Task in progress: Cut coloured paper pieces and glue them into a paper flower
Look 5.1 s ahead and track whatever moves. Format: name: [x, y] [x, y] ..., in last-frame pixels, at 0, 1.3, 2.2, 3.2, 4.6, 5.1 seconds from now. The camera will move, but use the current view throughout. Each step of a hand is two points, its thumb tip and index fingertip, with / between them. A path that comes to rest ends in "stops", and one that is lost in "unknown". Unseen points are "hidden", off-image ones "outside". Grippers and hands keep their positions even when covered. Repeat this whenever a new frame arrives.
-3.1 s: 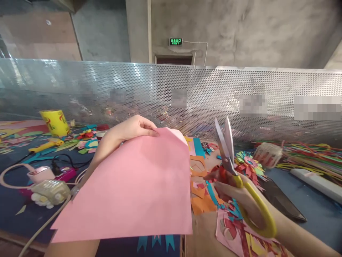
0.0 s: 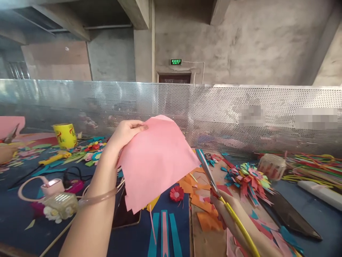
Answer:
yellow and red handled scissors: [220, 198] [218, 201] [218, 202] [218, 203] [215, 203] [215, 202]
right hand: [210, 197]/[215, 207] [209, 199]/[216, 210] [209, 201]/[215, 213] [209, 200]/[218, 216] [206, 198]/[212, 211] [206, 198]/[214, 214]

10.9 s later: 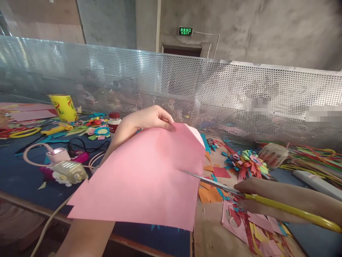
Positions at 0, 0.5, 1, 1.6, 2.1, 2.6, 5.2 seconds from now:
large pink paper sheet: [150, 178] [150, 177] [137, 162] [145, 165] [143, 161] [146, 142] [157, 135]
yellow and red handled scissors: hidden hidden hidden [218, 183] [218, 183] [218, 183] [224, 174]
thin pink paper strip: hidden hidden hidden hidden [191, 168] [150, 196] [154, 195]
left hand: [174, 130]/[175, 130] [173, 130]/[174, 130] [151, 118]/[152, 118] [159, 119]/[159, 120] [151, 114]/[151, 114] [138, 103]/[139, 103] [148, 98]/[146, 98]

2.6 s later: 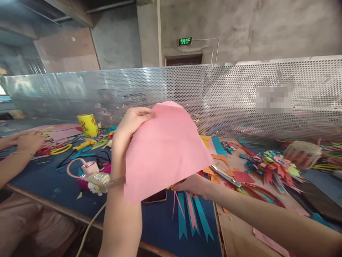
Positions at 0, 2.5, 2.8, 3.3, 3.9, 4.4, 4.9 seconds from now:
large pink paper sheet: [165, 150] [174, 142] [175, 143] [175, 145] stops
yellow and red handled scissors: [242, 187] [248, 178] [244, 183] [243, 185] stops
left hand: [155, 115]/[156, 115] [163, 109]/[161, 109] [166, 111]/[164, 111] [169, 113]/[167, 111] stops
right hand: [174, 189]/[178, 189] [241, 182]/[246, 197] [241, 192]/[239, 193] [239, 191]/[240, 195] [239, 193]/[243, 197] [239, 192]/[243, 197] [240, 193]/[246, 198]

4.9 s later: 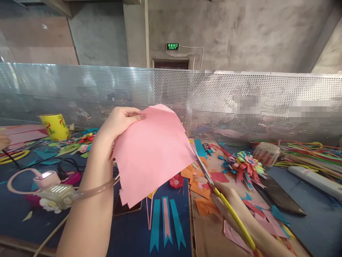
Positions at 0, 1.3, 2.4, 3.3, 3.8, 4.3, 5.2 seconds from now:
large pink paper sheet: [152, 152] [155, 152] [159, 155] [161, 154] [161, 156] [161, 155] [157, 149]
left hand: [146, 116]/[146, 116] [149, 119]/[149, 118] [154, 120]/[153, 120] [157, 119]/[157, 119] [157, 121]/[157, 119] [158, 121]/[158, 120] [148, 117]/[148, 115]
right hand: [213, 196]/[218, 200] [204, 190]/[208, 195] [203, 191]/[212, 196] [209, 185]/[214, 195] [205, 189]/[214, 195] [207, 183]/[214, 194] unknown

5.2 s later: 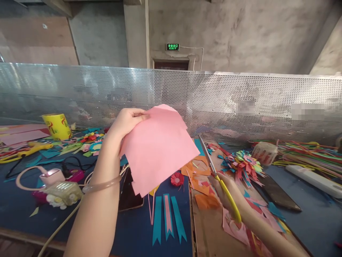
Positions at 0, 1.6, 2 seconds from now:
large pink paper sheet: [159, 148] [157, 121] [157, 120]
left hand: [150, 116]/[150, 115] [134, 103]/[136, 104] [130, 102]/[131, 106]

